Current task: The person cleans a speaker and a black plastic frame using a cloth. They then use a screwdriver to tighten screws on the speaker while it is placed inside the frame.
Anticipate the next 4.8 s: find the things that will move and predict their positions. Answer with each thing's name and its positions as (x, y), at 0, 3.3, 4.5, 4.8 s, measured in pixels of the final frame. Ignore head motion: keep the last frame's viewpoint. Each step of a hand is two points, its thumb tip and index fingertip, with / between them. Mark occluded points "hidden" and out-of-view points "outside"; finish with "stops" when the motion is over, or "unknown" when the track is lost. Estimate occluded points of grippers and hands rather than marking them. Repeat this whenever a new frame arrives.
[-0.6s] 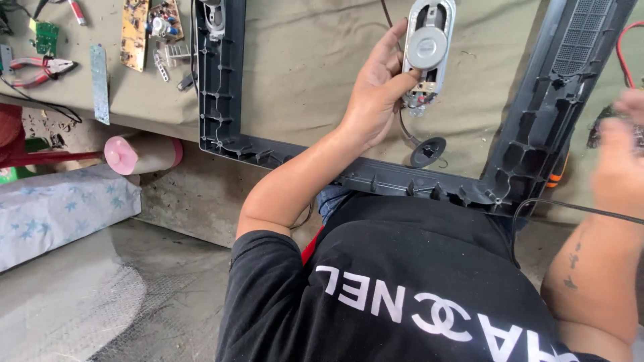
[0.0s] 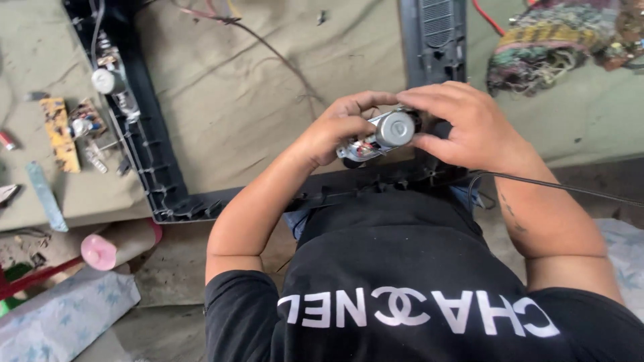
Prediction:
oval silver speaker: (390, 133) outside (443, 10) (443, 10)
left hand: (375, 124)/(401, 93) (436, 48)/outside (315, 31)/(307, 20) (324, 22)/(322, 16)
right hand: (405, 136)/(399, 100) (443, 22)/outside (446, 58)/(457, 39) (503, 54)/(515, 41)

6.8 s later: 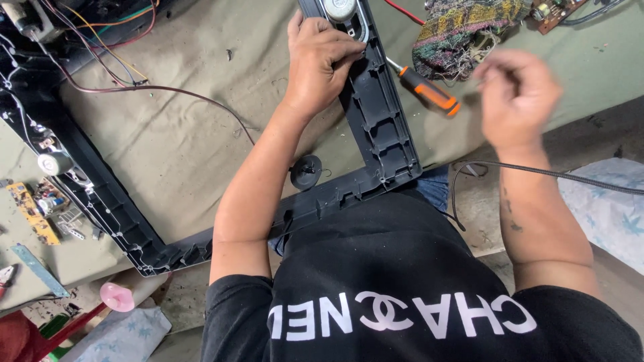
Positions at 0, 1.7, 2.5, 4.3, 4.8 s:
orange and black screwdriver: (423, 87) (411, 23) (401, 23) outside (358, 17)
left hand: (361, 53)/(365, 46) (352, 56)/(358, 49) (362, 69)/(355, 50) (363, 56)/(363, 47) (362, 56)/(361, 47)
right hand: (496, 71)/(483, 61) (414, 24)/(404, 6) (412, 27)/outside outside (345, 32)/outside

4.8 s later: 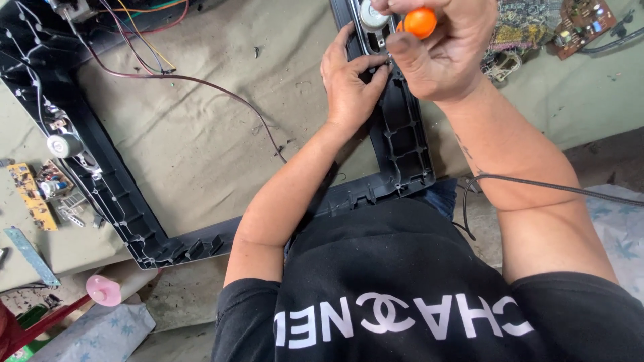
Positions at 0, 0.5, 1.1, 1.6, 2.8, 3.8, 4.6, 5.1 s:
orange and black screwdriver: (411, 30) (421, 35) (421, 34) (406, 19) (429, 30) (401, 48) (432, 45) (429, 46)
right hand: (399, 43)/(397, 10) (439, 9)/(415, 12) (435, 18)/(399, 24) (419, 9)/outside outside/(425, 5) outside/(369, 8) outside outside/(405, 12)

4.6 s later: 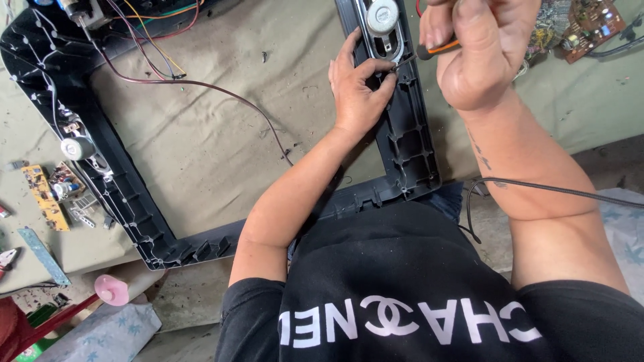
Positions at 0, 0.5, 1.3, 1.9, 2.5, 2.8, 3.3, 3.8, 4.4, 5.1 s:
orange and black screwdriver: (437, 49) (434, 51) (445, 49) (444, 45) (431, 43) (452, 40) (443, 72) (431, 47) (416, 59) (434, 54)
right hand: (467, 1)/outside outside/(410, 18) (480, 4)/(450, 23) outside/(445, 13) (432, 43)/(418, 31) (489, 34)/(463, 16) (432, 83)/(419, 87) (426, 62)/(420, 29) (395, 78)/(413, 42) (426, 26)/(446, 32)

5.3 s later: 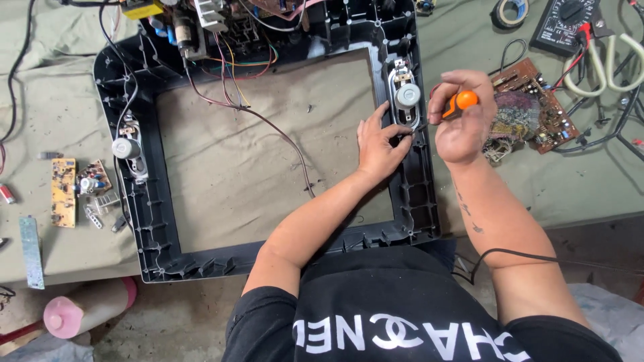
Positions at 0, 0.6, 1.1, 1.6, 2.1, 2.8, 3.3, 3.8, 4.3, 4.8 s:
orange and black screwdriver: (450, 110) (456, 110) (456, 105) (456, 111) (437, 97) (449, 105) (434, 125) (433, 114) (442, 119) (434, 120)
left hand: (410, 139)/(412, 133) (411, 139)/(411, 132) (411, 139)/(411, 134) (411, 140)/(412, 134) (414, 142)/(412, 131) (432, 125)/(425, 116) (412, 134)/(433, 138) (429, 128)/(435, 117) (414, 141)/(450, 109) (427, 132)/(430, 121)
right hand: (471, 101)/(446, 82) (496, 101)/(466, 79) (476, 95)/(447, 85) (446, 96)/(446, 103) (436, 98)/(431, 83) (465, 104)/(442, 98) (404, 121)/(450, 121) (442, 121)/(427, 102) (426, 112)/(472, 124) (438, 120)/(429, 103)

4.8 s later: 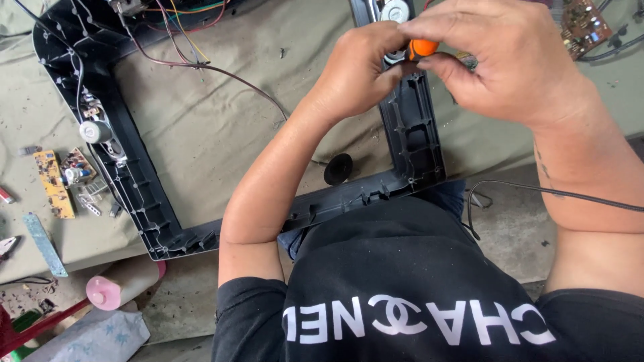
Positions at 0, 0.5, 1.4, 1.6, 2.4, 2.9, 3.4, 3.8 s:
orange and black screwdriver: (418, 49) (417, 53) (427, 33) (431, 30) (435, 14) (460, 17) (433, 45) (427, 51)
left hand: (413, 66)/(415, 50) (407, 71)/(415, 52) (397, 70)/(400, 62) (403, 69)/(398, 72) (402, 75)/(402, 68) (421, 71)/(420, 41) (416, 61)/(417, 53) (413, 66)/(416, 54)
right hand: (421, 48)/(406, 27) (405, 73)/(414, 18) (405, 42)/(407, 36) (426, 25)/(406, 42) (405, 19)/(414, 45) outside/(439, 7) (446, 51)/(417, 14) (427, 57)/(412, 19)

